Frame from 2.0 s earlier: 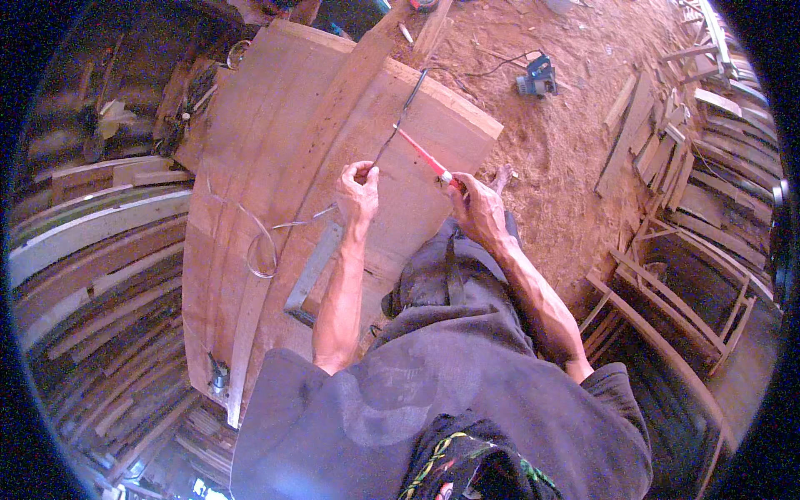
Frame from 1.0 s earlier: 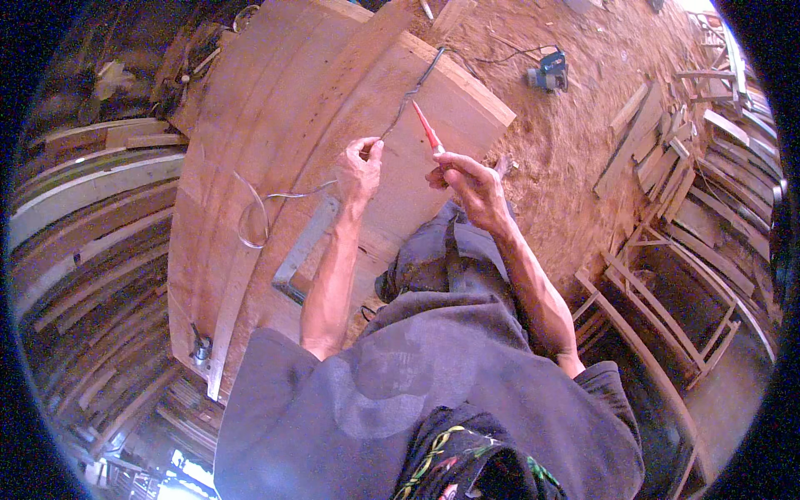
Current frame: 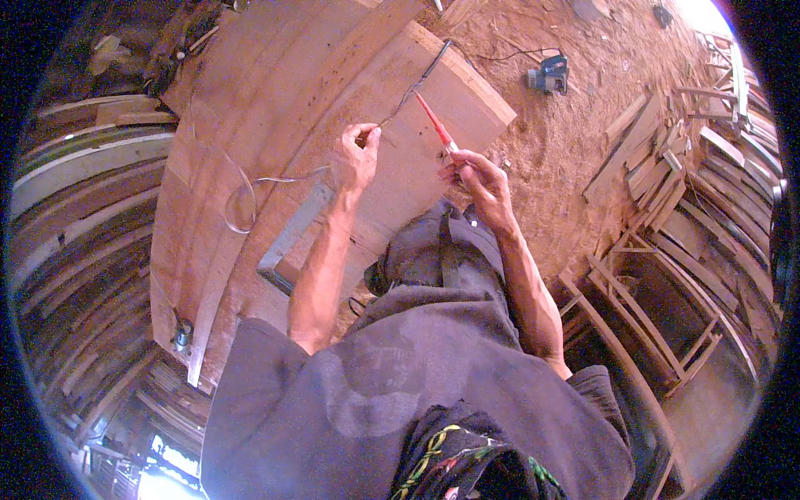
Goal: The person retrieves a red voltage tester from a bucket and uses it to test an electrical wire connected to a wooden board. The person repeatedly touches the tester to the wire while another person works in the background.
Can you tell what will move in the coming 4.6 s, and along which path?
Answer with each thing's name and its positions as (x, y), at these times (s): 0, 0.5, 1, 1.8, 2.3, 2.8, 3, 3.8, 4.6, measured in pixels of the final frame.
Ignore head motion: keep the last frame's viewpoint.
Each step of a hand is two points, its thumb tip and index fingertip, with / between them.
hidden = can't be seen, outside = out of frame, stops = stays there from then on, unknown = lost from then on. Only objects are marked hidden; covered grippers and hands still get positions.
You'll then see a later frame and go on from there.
red voltage tester: (440, 127) (450, 129) (450, 136) (437, 145) (434, 147) (435, 147) (433, 149) (438, 148) (441, 148)
right hand: (463, 168)/(451, 155) (482, 162)/(473, 146) (489, 167)/(477, 156) (479, 178)/(462, 168) (471, 185)/(457, 174) (471, 186)/(457, 175) (470, 187)/(457, 177) (479, 183)/(464, 174) (480, 184)/(467, 173)

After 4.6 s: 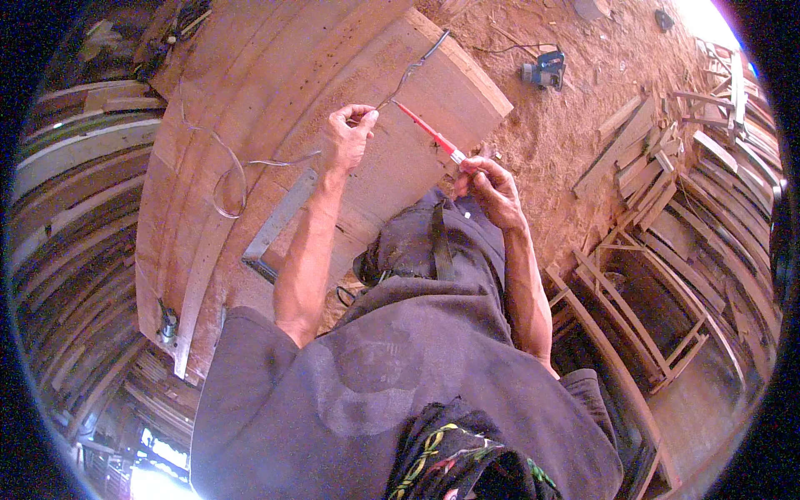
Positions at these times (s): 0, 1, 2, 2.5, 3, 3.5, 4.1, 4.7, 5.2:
red voltage tester: (436, 137) (433, 137) (433, 136) (433, 135) (432, 134) (430, 134) (439, 132) (456, 125) (457, 101)
right hand: (476, 176)/(463, 164) (467, 176)/(453, 166) (468, 176)/(455, 168) (469, 174)/(456, 166) (468, 177)/(456, 167) (466, 177)/(453, 169) (483, 174)/(466, 163) (496, 161)/(482, 150) (500, 136)/(481, 125)

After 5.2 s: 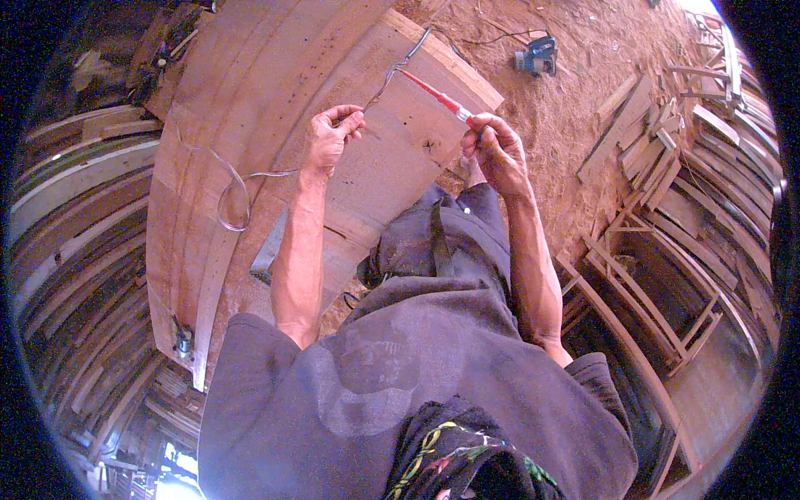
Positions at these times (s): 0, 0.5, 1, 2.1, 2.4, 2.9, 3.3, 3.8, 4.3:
red voltage tester: (442, 99) (447, 102) (453, 124) (461, 140) (455, 138) (457, 143) (455, 143) (457, 135) (456, 135)
thin grey electrical wire: (282, 174) (283, 174) (373, 111) (346, 132) (339, 138) (348, 138) (272, 165) stops
left hand: (361, 114)/(362, 113) (365, 115)/(365, 113) (356, 128)/(354, 124) (341, 144)/(336, 135) (334, 149)/(324, 137) (335, 152)/(323, 139) (342, 158)/(326, 141) stops
right hand: (488, 129)/(469, 120) (489, 131)/(473, 124) (469, 165)/(463, 159) (466, 171)/(460, 168) (460, 170)/(453, 165) (461, 172)/(455, 168) (462, 181)/(456, 175) (461, 173)/(456, 166) (459, 172)/(457, 166)

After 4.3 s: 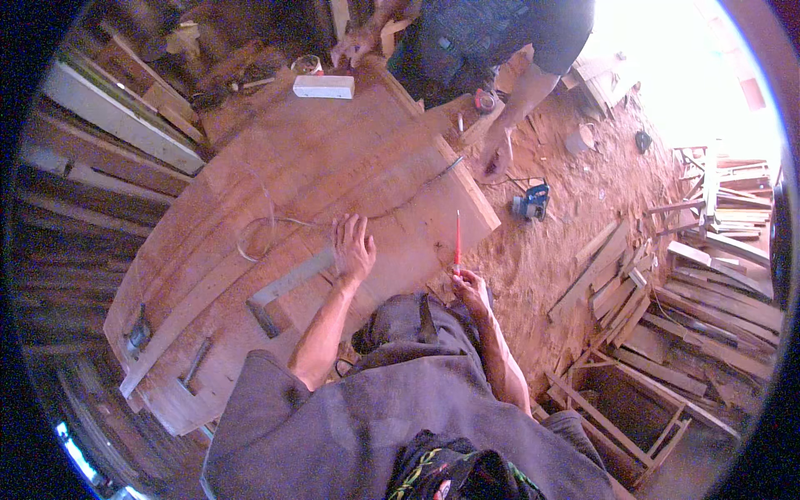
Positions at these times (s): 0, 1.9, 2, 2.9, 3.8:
left hand: (370, 238)/(363, 218) (357, 264)/(366, 254) (357, 273)/(368, 263) (386, 356)/(400, 353) (385, 358)/(411, 340)
right hand: (453, 275)/(452, 272) (490, 396)/(485, 390) (491, 397)/(485, 392) (485, 376)/(469, 376) (482, 372)/(463, 373)

